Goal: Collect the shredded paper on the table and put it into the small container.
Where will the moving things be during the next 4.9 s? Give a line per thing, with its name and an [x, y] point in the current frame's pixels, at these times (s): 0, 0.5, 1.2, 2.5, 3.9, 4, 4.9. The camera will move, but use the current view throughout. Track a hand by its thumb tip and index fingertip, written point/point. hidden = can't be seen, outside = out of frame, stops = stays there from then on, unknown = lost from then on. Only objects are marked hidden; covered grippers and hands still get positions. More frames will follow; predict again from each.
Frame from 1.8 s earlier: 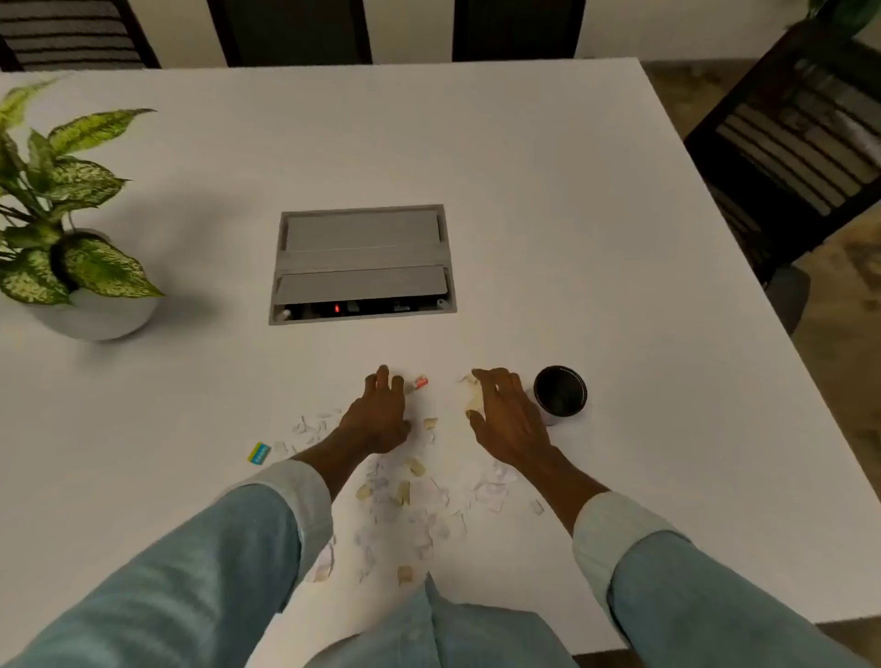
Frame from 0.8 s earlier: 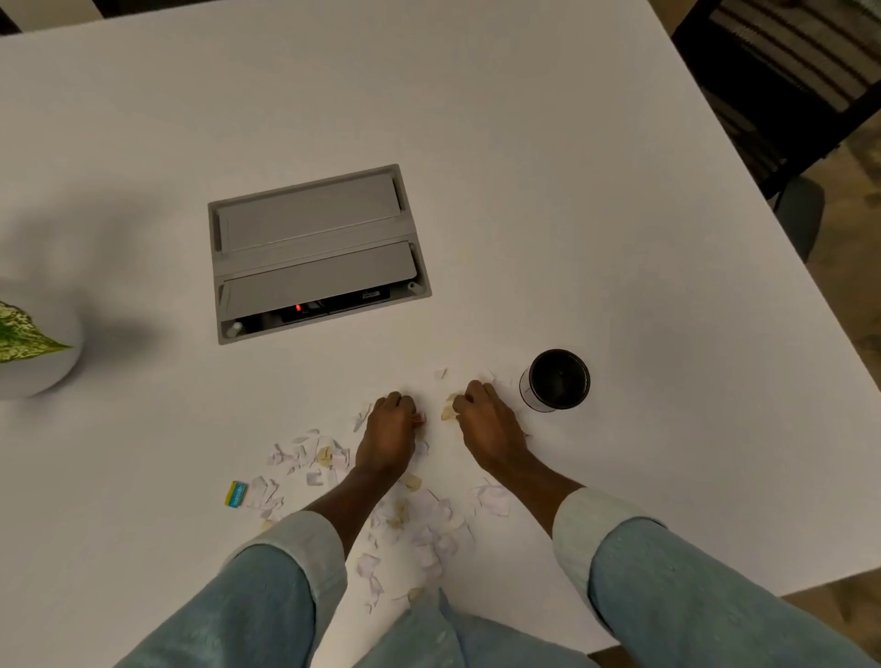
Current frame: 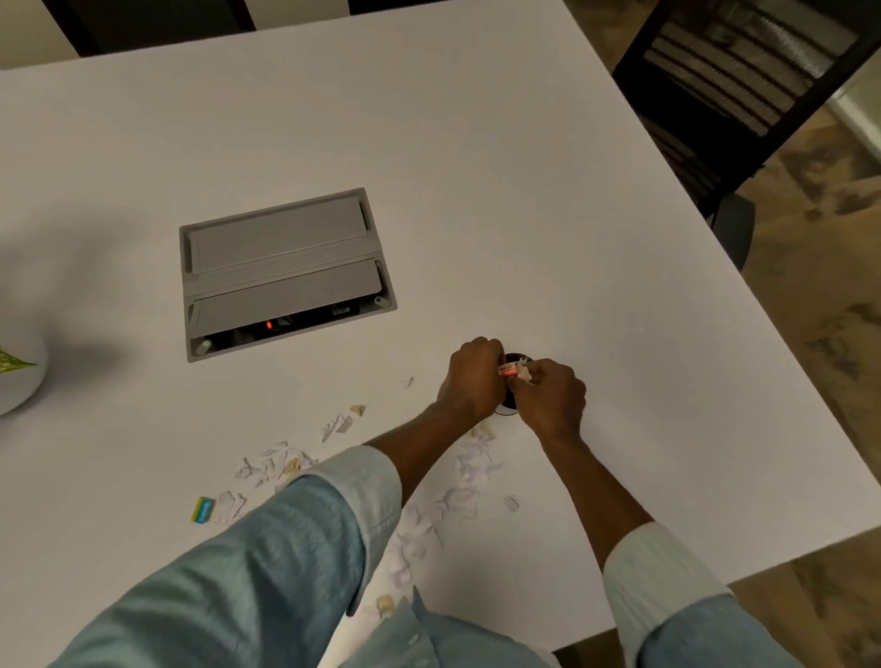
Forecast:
bunch of white and tan paper scraps: [524, 372] [527, 378] [504, 384] [504, 384] [504, 384] [504, 384] hidden
bunch of white paper scraps: [480, 438] [480, 438] [480, 438] [492, 444] [532, 402] [527, 400] [510, 386]
left hand: [494, 374]/[496, 369] [502, 377]/[506, 366] [433, 420]/[399, 372] [432, 443]/[437, 429] [433, 487]/[432, 433] [434, 487]/[433, 432] [427, 497]/[431, 429]
right hand: [516, 374]/[524, 374] [541, 374]/[534, 366] [473, 459]/[486, 423] [491, 451]/[487, 436] [531, 413]/[530, 396] [533, 407]/[531, 398] [452, 508]/[466, 452]

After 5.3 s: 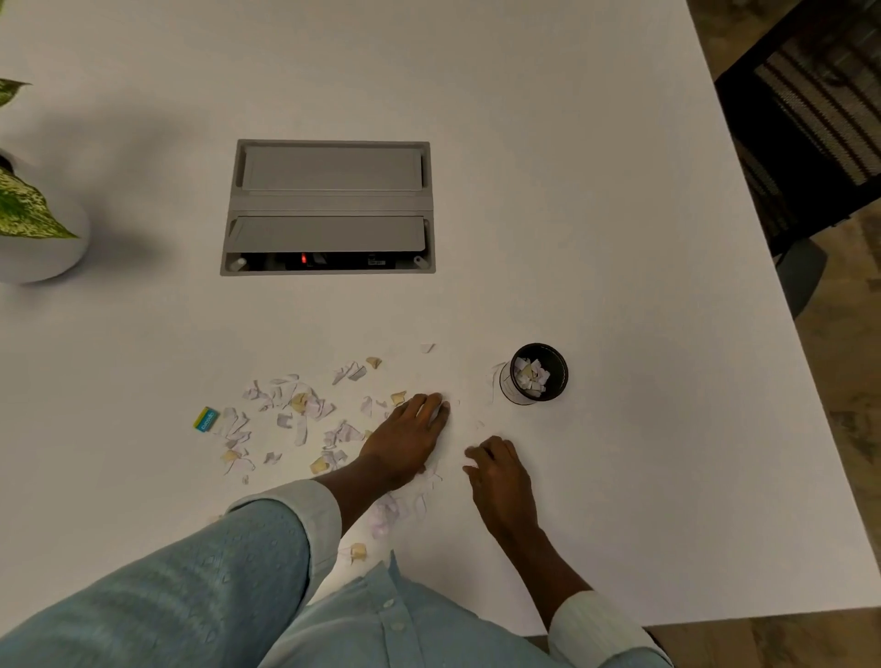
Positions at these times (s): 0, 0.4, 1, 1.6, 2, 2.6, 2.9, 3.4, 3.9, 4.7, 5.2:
bunch of white paper scraps: [476, 456] [539, 399] [532, 370] [532, 370] [532, 370] [532, 370] hidden hidden hidden hidden hidden
left hand: [422, 462]/[442, 398] [422, 462]/[442, 398] [420, 462]/[439, 398] [418, 458]/[434, 399] [422, 430]/[424, 423] [484, 391]/[490, 392] [536, 360]/[543, 364] [473, 379]/[473, 375] [428, 461]/[435, 389] [425, 462]/[434, 390] [415, 457]/[434, 391]
right hand: [468, 471]/[472, 453] [527, 401]/[536, 386] [506, 397]/[500, 383] [478, 424]/[481, 385] [476, 467]/[471, 446] [531, 419]/[530, 417] [565, 368]/[562, 363] [547, 401]/[538, 395] [514, 473]/[507, 428] [515, 516]/[501, 505] [540, 431]/[534, 433]

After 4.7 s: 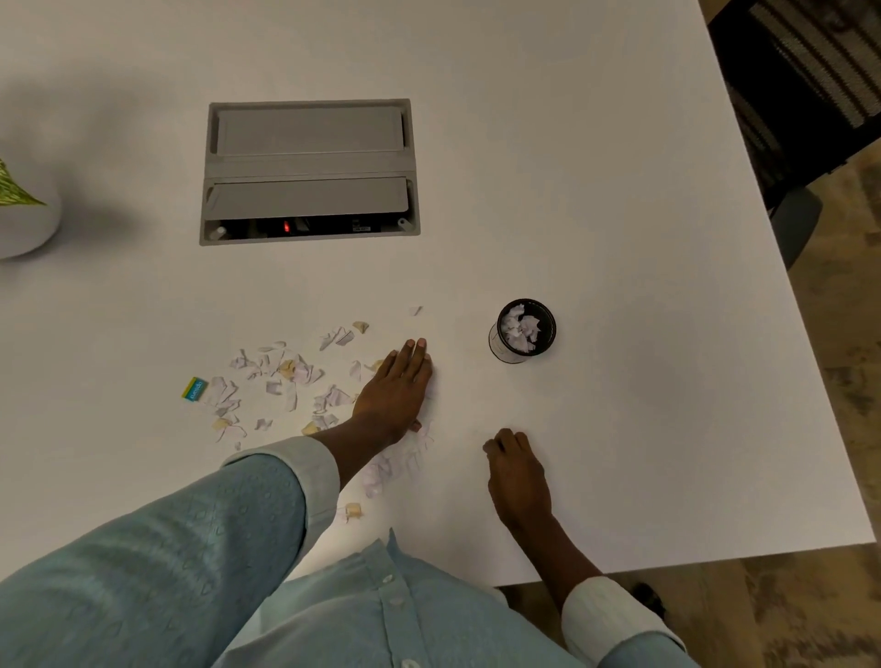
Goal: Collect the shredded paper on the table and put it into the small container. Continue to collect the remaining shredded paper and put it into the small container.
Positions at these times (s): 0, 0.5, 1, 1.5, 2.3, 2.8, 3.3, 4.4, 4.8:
bunch of white paper scraps: hidden hidden hidden hidden hidden hidden hidden [411, 459] [392, 439]
left hand: [416, 423]/[423, 351] [406, 419]/[423, 352] [413, 417]/[422, 351] [417, 421]/[415, 359] [416, 423]/[414, 360] [412, 417]/[415, 359] [409, 414]/[415, 359] [386, 505]/[361, 445] [367, 480]/[369, 451]
right hand: [507, 470]/[493, 460] [528, 383]/[521, 386] [521, 352]/[510, 344] [438, 329]/[420, 318] [438, 320]/[429, 319] [427, 320]/[420, 322] [491, 319]/[484, 313] [413, 489]/[414, 429] [400, 462]/[376, 439]

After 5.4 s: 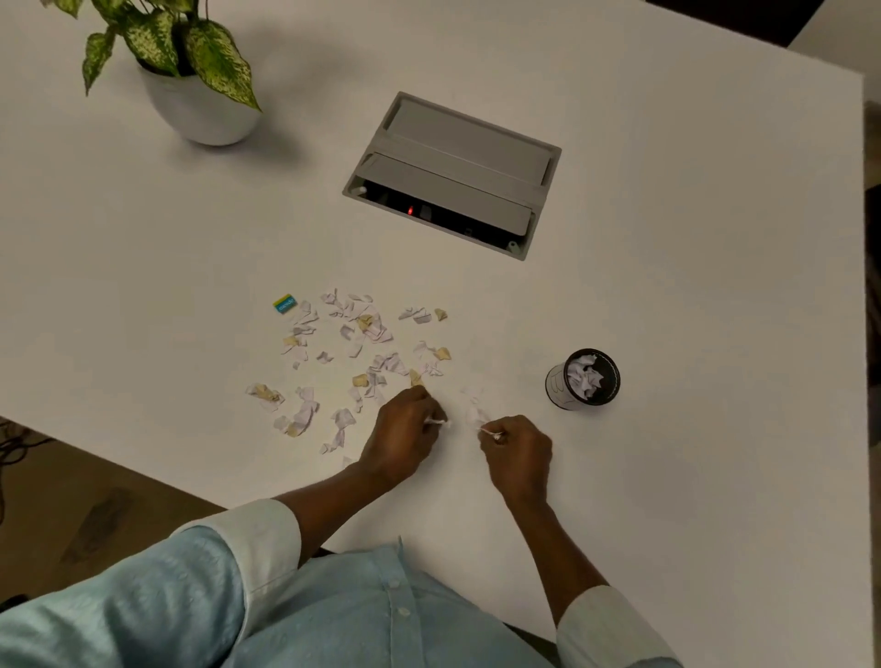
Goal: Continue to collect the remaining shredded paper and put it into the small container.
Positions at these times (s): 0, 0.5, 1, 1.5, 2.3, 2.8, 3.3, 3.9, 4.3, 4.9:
bunch of white paper scraps: [436, 421] [581, 380] [602, 381] [587, 376] [587, 376] [587, 376] [587, 376] hidden hidden hidden
bunch of white paper scraps: [489, 431] [608, 390] [616, 381] [591, 380] [591, 380] hidden hidden hidden hidden hidden
left hand: [432, 422]/[440, 419] [570, 376]/[579, 373] [603, 378]/[598, 365] [583, 344]/[568, 352] [461, 444]/[485, 367] [458, 440]/[484, 364] [459, 433]/[484, 362] [460, 438]/[483, 363] [454, 437]/[466, 384] [359, 470]/[335, 408]
right hand: [482, 437]/[486, 435] [600, 390]/[606, 387] [609, 380]/[619, 371] [610, 409]/[602, 400] [570, 434]/[568, 430] [518, 395]/[529, 369] [521, 380]/[518, 379] [608, 370]/[606, 367] [592, 380]/[589, 375] [391, 490]/[418, 447]

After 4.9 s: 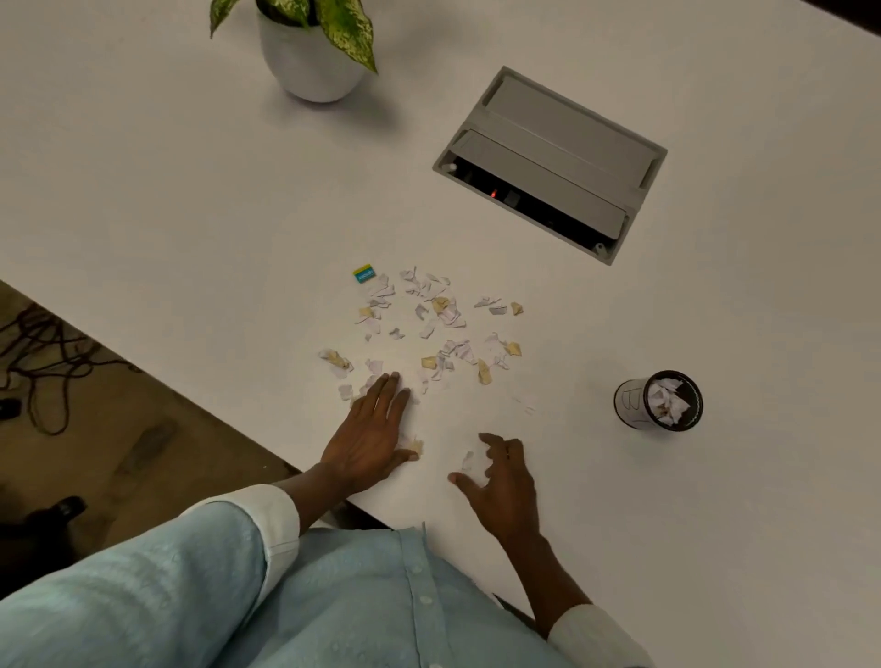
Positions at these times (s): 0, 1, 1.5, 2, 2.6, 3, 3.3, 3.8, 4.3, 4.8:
bunch of white and tan paper scraps: [413, 446] [408, 395] [430, 406] [603, 387] [689, 405] [671, 403] stops
bunch of white paper scraps: [468, 461] [535, 411] [527, 415] [654, 412] [694, 412] [668, 404] [668, 404] hidden hidden hidden
bunch of white paper scraps: [446, 358] [446, 358] [446, 358] [446, 358] [446, 358] [446, 358] [446, 358] [446, 358] [452, 363] [484, 368]
bunch of white and tan paper scraps: [497, 358] [497, 358] [497, 358] [497, 358] [497, 358] [497, 358] [497, 358] [497, 358] [483, 376] [551, 389]
left hand: [420, 450]/[403, 386] [403, 409]/[403, 412] [418, 410]/[426, 406] [607, 390]/[606, 389] [695, 404]/[694, 398] [673, 402]/[671, 389] [519, 367]/[514, 346] [446, 413]/[440, 340] [443, 375]/[451, 373] [478, 373]/[487, 372]
right hand: [450, 477]/[480, 438] [515, 410]/[540, 404] [525, 421]/[521, 412] [652, 417]/[661, 412] [722, 422]/[716, 407] [709, 429]/[707, 407] [585, 396]/[590, 380] [485, 394]/[507, 350] [492, 378]/[490, 372] [555, 397]/[559, 397]

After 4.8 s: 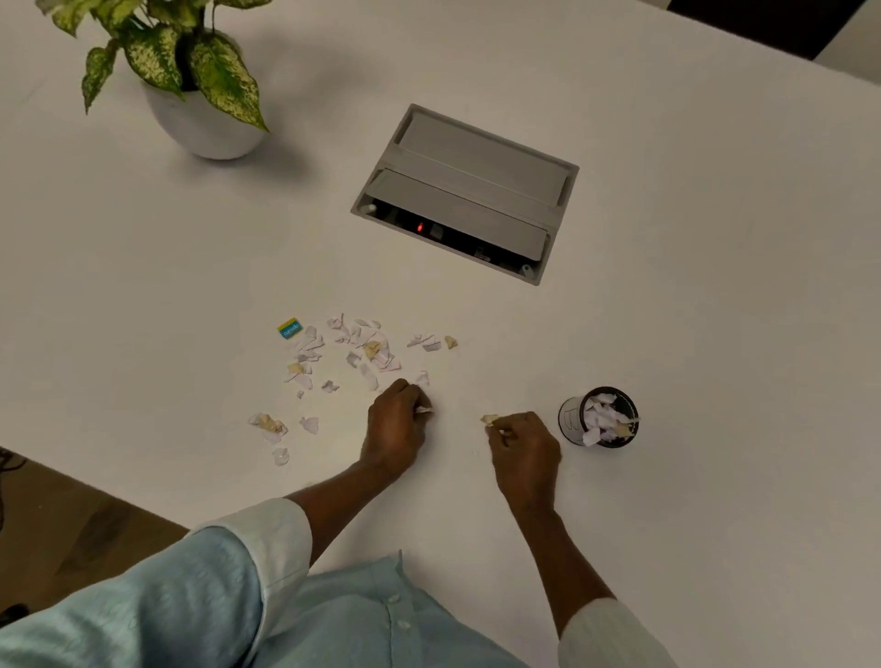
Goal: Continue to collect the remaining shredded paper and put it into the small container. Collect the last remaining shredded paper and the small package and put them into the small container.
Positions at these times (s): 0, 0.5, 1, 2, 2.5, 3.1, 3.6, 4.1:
bunch of white paper scraps: [423, 409] [607, 411] [604, 417] [604, 417] [604, 417] [604, 417] [604, 417] hidden
bunch of white and tan paper scraps: [491, 421] [623, 418] [608, 418] [608, 418] [608, 418] [608, 418] [608, 418] hidden
bunch of white and tan paper scraps: [372, 353] [372, 353] [372, 353] [372, 353] [372, 353] [370, 346] [375, 368] [454, 396]
bunch of white paper scraps: hidden [403, 396] [403, 396] [403, 396] [403, 396] [403, 396] [403, 414] [500, 411]
left hand: [415, 417]/[422, 416] [602, 416]/[603, 410] [591, 421]/[591, 408] [479, 459]/[484, 385] [406, 425]/[411, 402] [374, 398]/[382, 341] [372, 383]/[381, 379] [448, 400]/[455, 397]
right hand: [493, 432]/[496, 432] [633, 433]/[639, 422] [631, 447]/[637, 423] [609, 426]/[599, 408] [488, 431]/[490, 410] [395, 427]/[398, 380] [413, 416]/[408, 413] [505, 424]/[508, 419]

